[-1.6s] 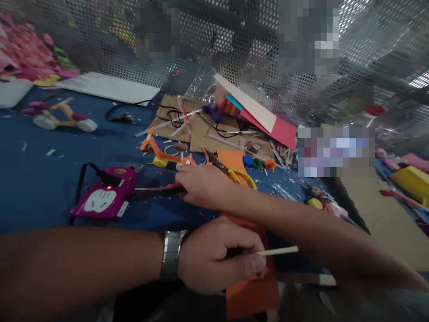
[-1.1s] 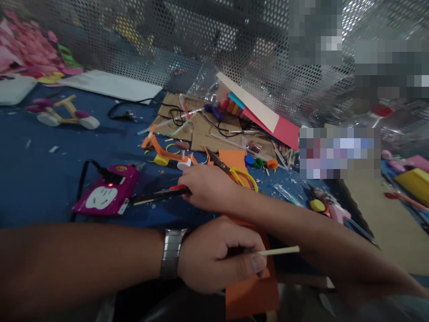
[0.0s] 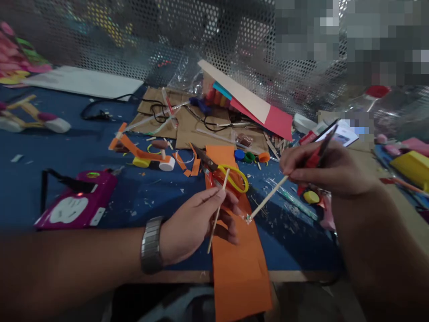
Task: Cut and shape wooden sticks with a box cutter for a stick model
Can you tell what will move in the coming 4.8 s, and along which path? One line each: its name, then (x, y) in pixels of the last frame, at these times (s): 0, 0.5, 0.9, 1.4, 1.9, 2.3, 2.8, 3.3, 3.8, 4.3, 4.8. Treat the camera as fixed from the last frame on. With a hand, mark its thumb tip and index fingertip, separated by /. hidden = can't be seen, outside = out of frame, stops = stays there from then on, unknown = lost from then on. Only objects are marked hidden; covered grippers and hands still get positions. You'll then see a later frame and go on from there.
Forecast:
red and black box cutter: (318, 154) (248, 175) (257, 173) (273, 163) (274, 162) (273, 163) (266, 168) stops
shorter wooden stick: (219, 210) (224, 220) (228, 213) (236, 198) (239, 197) (237, 202) (232, 209) stops
longer wooden stick: (269, 197) (231, 196) (233, 210) (243, 186) (244, 184) (243, 186) (241, 189) (241, 190) stops
left hand: (228, 188)/(236, 202) (240, 199)/(239, 214) (245, 202)/(243, 216) (240, 203)/(239, 220) (237, 205)/(234, 225) (234, 203)/(241, 221) (236, 208)/(246, 218) (236, 208)/(246, 219) (238, 209)/(246, 219) (242, 208)/(245, 221) (242, 210)/(243, 223)
right hand: (280, 173)/(280, 175) (235, 197)/(233, 186) (238, 196)/(239, 185) (251, 170)/(249, 164) (253, 173)/(249, 160) (247, 184)/(249, 163) (242, 196)/(244, 154) (240, 198)/(243, 155) (240, 198)/(243, 157) (239, 199)/(242, 158) (244, 191)/(244, 158)

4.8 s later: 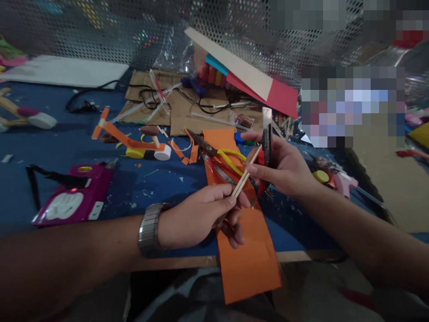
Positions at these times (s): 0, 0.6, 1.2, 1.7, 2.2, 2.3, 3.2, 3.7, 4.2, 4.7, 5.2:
red and black box cutter: (266, 149) (266, 152) (272, 140) (261, 157) (257, 165) (257, 164) (259, 164) (261, 163) (263, 163) (263, 163) (256, 165)
shorter wooden stick: (235, 196) (235, 197) (233, 190) (227, 179) (225, 181) (225, 181) (224, 179) (223, 178) (226, 178) (226, 179) (235, 197)
longer wooden stick: (243, 176) (244, 178) (242, 171) (233, 159) (233, 159) (234, 160) (233, 155) (232, 153) (236, 155) (236, 155) (251, 174)
left hand: (243, 194)/(246, 208) (239, 196)/(245, 210) (235, 195)/(238, 206) (229, 184)/(232, 200) (227, 184)/(229, 200) (227, 184)/(230, 201) (232, 176)/(227, 200) (232, 174)/(224, 201) (232, 175)/(227, 203) (230, 175)/(226, 205) (238, 192)/(235, 223)
right hand: (244, 174)/(243, 139) (241, 188)/(241, 153) (295, 124)/(254, 139) (270, 161)/(249, 158) (259, 165)/(244, 169) (258, 164)/(245, 168) (264, 164)/(244, 165) (267, 163)/(245, 164) (270, 164)/(246, 167) (268, 164)/(247, 166) (252, 169)/(241, 166)

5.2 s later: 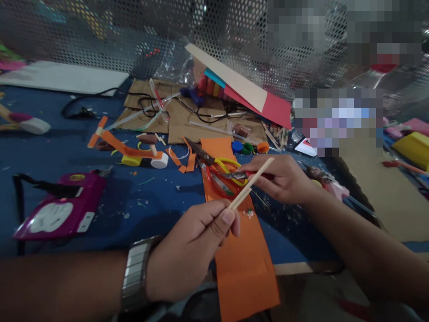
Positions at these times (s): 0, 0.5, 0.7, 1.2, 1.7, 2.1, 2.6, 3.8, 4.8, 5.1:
red and black box cutter: (253, 175) (261, 173) (261, 174) (261, 169) (263, 167) (255, 167) (254, 161) (264, 172) (250, 166) (259, 167)
shorter wooden stick: (233, 207) (223, 190) (225, 191) (221, 186) (217, 184) (215, 183) (227, 193) (224, 188) (223, 188) (220, 182)
longer wooden stick: (249, 185) (232, 166) (236, 167) (231, 165) (226, 161) (222, 160) (235, 164) (234, 161) (231, 163) (225, 156)
left hand: (237, 203)/(233, 235) (229, 187)/(225, 219) (234, 186)/(228, 218) (232, 184)/(226, 211) (224, 179)/(224, 204) (224, 177)/(225, 201) (234, 192)/(231, 225) (236, 187)/(229, 211) (234, 185)/(232, 209) (230, 178)/(228, 205)
right hand: (249, 179)/(239, 176) (268, 177)/(247, 178) (267, 178)/(246, 176) (261, 174)/(246, 174) (259, 170)/(245, 169) (253, 171)/(242, 170) (246, 164)/(239, 162) (268, 174)/(250, 177) (248, 171)/(241, 168) (265, 170)/(247, 174)

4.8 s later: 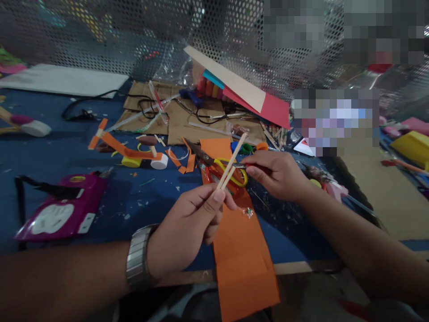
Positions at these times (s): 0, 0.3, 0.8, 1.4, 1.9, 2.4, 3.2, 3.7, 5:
red and black box cutter: (249, 166) (258, 167) (257, 171) (255, 171) (256, 170) (258, 171) (257, 171) (255, 166) (259, 173)
shorter wooden stick: (223, 188) (219, 182) (222, 186) (219, 186) (223, 188) (223, 188) (222, 185) (217, 181) (216, 191)
longer wooden stick: (230, 164) (224, 156) (228, 160) (223, 160) (229, 163) (232, 162) (230, 161) (223, 159) (210, 178)
left hand: (233, 185)/(231, 209) (229, 178)/(228, 205) (230, 183)/(231, 210) (227, 183)/(233, 210) (233, 185)/(234, 213) (234, 186)/(230, 211) (232, 183)/(234, 201) (230, 177)/(231, 190) (219, 180)/(227, 190)
right hand: (247, 171)/(240, 168) (264, 169)/(246, 174) (261, 174)/(244, 177) (259, 172)/(245, 176) (260, 172)/(245, 176) (263, 173)/(246, 177) (261, 173)/(245, 176) (255, 169)/(245, 170) (239, 201)/(231, 162)

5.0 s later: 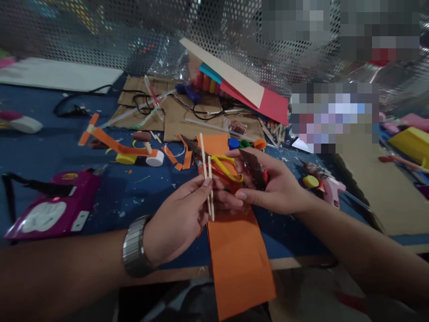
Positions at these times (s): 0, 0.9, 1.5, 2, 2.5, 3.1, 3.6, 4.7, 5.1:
red and black box cutter: (254, 169) (236, 187) (234, 188) (234, 191) (242, 186) (273, 158) (266, 187) (264, 164) (291, 137)
shorter wooden stick: (211, 188) (217, 189) (217, 189) (217, 188) (217, 189) (238, 197) (242, 187) (235, 200) (236, 214)
longer wooden stick: (206, 175) (210, 178) (211, 177) (214, 176) (214, 175) (244, 177) (246, 180) (239, 183) (238, 201)
left hand: (215, 177)/(223, 187) (238, 190)/(237, 184) (237, 192)/(237, 192) (233, 187)/(239, 188) (234, 188)/(238, 198) (243, 210)/(249, 223) (232, 202)/(232, 213) (236, 207)/(233, 211) (244, 223)/(235, 228)
right hand: (234, 198)/(226, 158) (225, 235)/(217, 161) (221, 232)/(211, 158) (219, 231)/(211, 156) (226, 219)/(219, 150) (231, 199)/(245, 192) (233, 200)/(242, 200) (231, 198)/(243, 192) (251, 165)/(246, 148)

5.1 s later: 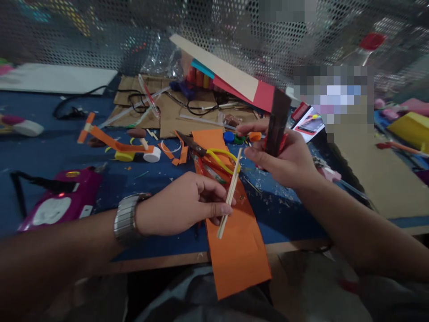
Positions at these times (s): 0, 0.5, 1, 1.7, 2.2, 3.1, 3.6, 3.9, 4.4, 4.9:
red and black box cutter: (276, 125) (243, 191) (224, 202) (217, 203) (210, 204) (209, 207) (210, 206) (210, 206) (210, 205) (236, 182)
shorter wooden stick: (229, 202) (199, 217) (202, 203) (170, 215) (178, 205) (178, 199) (174, 200) (175, 200) (184, 200) (197, 198)
longer wooden stick: (231, 191) (212, 210) (209, 202) (183, 210) (190, 202) (190, 198) (187, 198) (187, 198) (195, 198) (211, 195)
left hand: (236, 211)/(228, 215) (207, 217)/(199, 227) (196, 203)/(197, 210) (167, 214)/(171, 211) (165, 207)/(170, 210) (159, 200)/(170, 201) (157, 200)/(164, 203) (158, 200)/(162, 203) (178, 199)/(181, 204) (181, 197)/(183, 207)
right hand: (240, 154)/(236, 139) (239, 196)/(235, 203) (234, 203)/(232, 203) (226, 208)/(225, 210) (225, 200)/(215, 202) (224, 198)/(216, 200) (226, 200)/(216, 202) (225, 200)/(216, 202) (227, 199)/(218, 201) (228, 192)/(221, 187)

